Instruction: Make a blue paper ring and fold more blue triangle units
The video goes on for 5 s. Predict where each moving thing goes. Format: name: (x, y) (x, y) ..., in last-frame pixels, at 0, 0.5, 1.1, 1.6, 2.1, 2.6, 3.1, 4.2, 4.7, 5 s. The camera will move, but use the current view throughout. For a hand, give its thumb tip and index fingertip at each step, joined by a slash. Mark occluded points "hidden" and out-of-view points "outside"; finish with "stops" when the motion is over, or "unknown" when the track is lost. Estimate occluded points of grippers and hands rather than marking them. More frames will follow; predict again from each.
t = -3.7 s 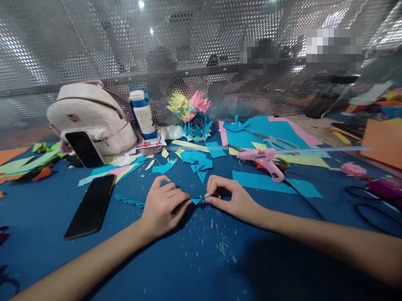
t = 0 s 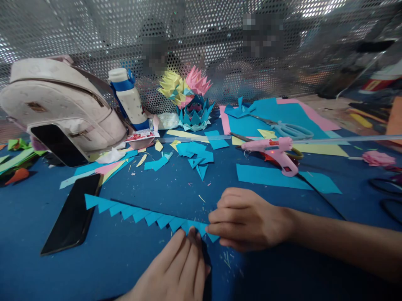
blue zigzag chain of folded paper triangles: (152, 217) (151, 218) (151, 218) (152, 218) (151, 218) (151, 217) (152, 218) (169, 219) (169, 210) (171, 204)
left hand: (210, 266)/(203, 242) (211, 264)/(204, 242) (210, 266)/(204, 243) (211, 266)/(203, 242) (204, 266)/(204, 248) (205, 264)/(204, 248) (205, 261)/(203, 246) (203, 261)/(205, 244) (164, 206)/(163, 206) (165, 202)/(164, 205)
right hand: (221, 243)/(209, 230) (217, 238)/(209, 231) (220, 244)/(210, 231) (220, 244)/(209, 231) (224, 250)/(201, 229) (220, 244)/(206, 228) (228, 239)/(234, 233) (214, 225)/(210, 217) (210, 228)/(206, 213) (209, 218)/(207, 207)

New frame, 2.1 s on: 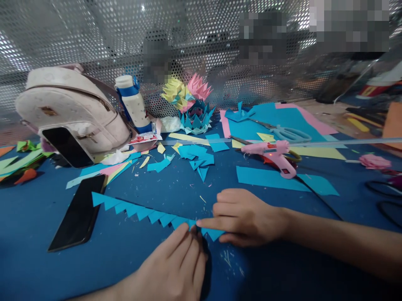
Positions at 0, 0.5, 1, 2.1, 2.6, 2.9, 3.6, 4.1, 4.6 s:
blue zigzag chain of folded paper triangles: (155, 216) (155, 215) (156, 216) (172, 217) (172, 209) (174, 203) (172, 202) (170, 186) (164, 181)
left hand: (205, 262)/(205, 246) (207, 260)/(205, 246) (206, 257)/(204, 243) (205, 256)/(206, 240) (167, 206)/(166, 205) (168, 202)/(167, 204) (160, 206)/(169, 200) (131, 180)/(133, 176) (107, 147)/(118, 148)
right hand: (224, 245)/(202, 227) (220, 240)/(208, 227) (228, 235)/(234, 232) (215, 223)/(211, 217) (211, 226)/(208, 212) (210, 216)/(208, 206) (217, 196)/(219, 198) (218, 188)/(222, 187) (217, 193)/(219, 194)

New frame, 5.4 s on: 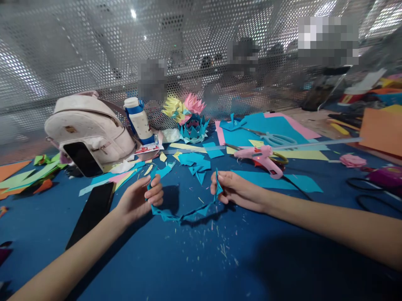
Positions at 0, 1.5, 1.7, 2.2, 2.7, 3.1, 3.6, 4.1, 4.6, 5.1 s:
blue zigzag chain of folded paper triangles: (183, 218) (202, 216) (203, 218) (203, 221) (193, 190) (197, 194) (195, 199) (198, 203) (199, 206) (199, 207)
left hand: (155, 179)/(150, 188) (201, 218)/(203, 223) (202, 221)/(204, 225) (205, 224)/(205, 233) (187, 186)/(194, 198) (193, 193)/(191, 199) (202, 206)/(202, 204) (184, 205)/(188, 199) (188, 209)/(188, 214) (187, 210)/(188, 213)
right hand: (216, 175)/(214, 186) (208, 225)/(215, 229) (207, 222)/(216, 227) (206, 223)/(213, 226) (215, 182)/(202, 183) (209, 189)/(208, 190) (204, 208)/(206, 207) (206, 207)/(204, 208) (208, 209)/(208, 211) (207, 212)/(207, 211)

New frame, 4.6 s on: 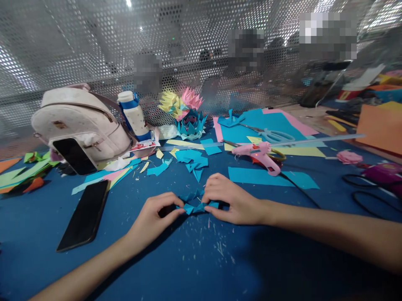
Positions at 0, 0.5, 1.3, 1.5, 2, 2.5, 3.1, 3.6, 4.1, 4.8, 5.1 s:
left hand: (185, 207)/(184, 212) (184, 208)/(185, 211) (181, 207)/(184, 207) (182, 207)/(184, 207) (182, 206)/(185, 207) (186, 207)/(188, 208) (186, 202)/(188, 205) (188, 199)/(188, 206) stops
right hand: (205, 207)/(205, 209) (204, 211)/(204, 209) (205, 202)/(205, 204) (205, 201)/(205, 204) (204, 201)/(204, 203) (204, 207)/(205, 210) (202, 202)/(208, 206) (200, 206)/(203, 208) (196, 207)/(202, 210) stops

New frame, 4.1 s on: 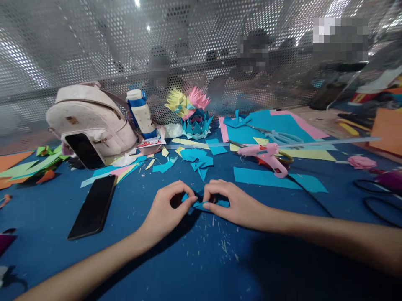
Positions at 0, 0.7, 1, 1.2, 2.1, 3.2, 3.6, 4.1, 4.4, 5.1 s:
blue zigzag chain of folded paper triangles: (199, 202) (199, 203) (199, 202) (199, 203) (198, 190) (197, 190) (197, 187) (199, 185) (199, 185) (202, 181)
left hand: (195, 196)/(194, 202) (195, 196)/(194, 202) (195, 195)/(194, 202) (195, 196)/(195, 203) (194, 209)/(195, 213) (188, 203)/(190, 205) (188, 205)/(194, 209) (191, 206)/(198, 204) (189, 202)/(196, 200) (184, 200)/(190, 203)
right hand: (202, 204)/(208, 207) (203, 206)/(209, 209) (203, 205)/(209, 208) (202, 205)/(208, 209) (207, 205)/(206, 208) (207, 205)/(205, 205) (207, 203)/(206, 206) (206, 207)/(205, 204) (206, 207)/(205, 206) (214, 211)/(210, 211)

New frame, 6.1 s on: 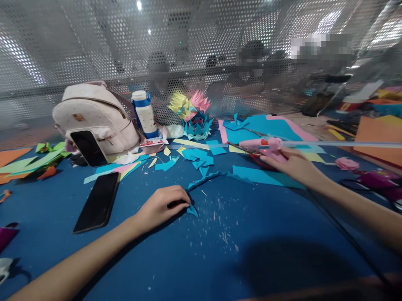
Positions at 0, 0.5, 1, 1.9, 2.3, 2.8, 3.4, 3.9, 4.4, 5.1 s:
pink hot glue gun: (266, 146) (229, 188) (229, 202) (232, 211) (232, 211) (232, 212) (235, 214) stops
right hand: (260, 156)/(265, 156) (231, 198)/(227, 197) (228, 212)/(239, 213) (230, 211)/(245, 215) (232, 213)/(244, 216) (231, 213)/(245, 216) (235, 212)/(246, 215) (237, 214)/(246, 215) stops

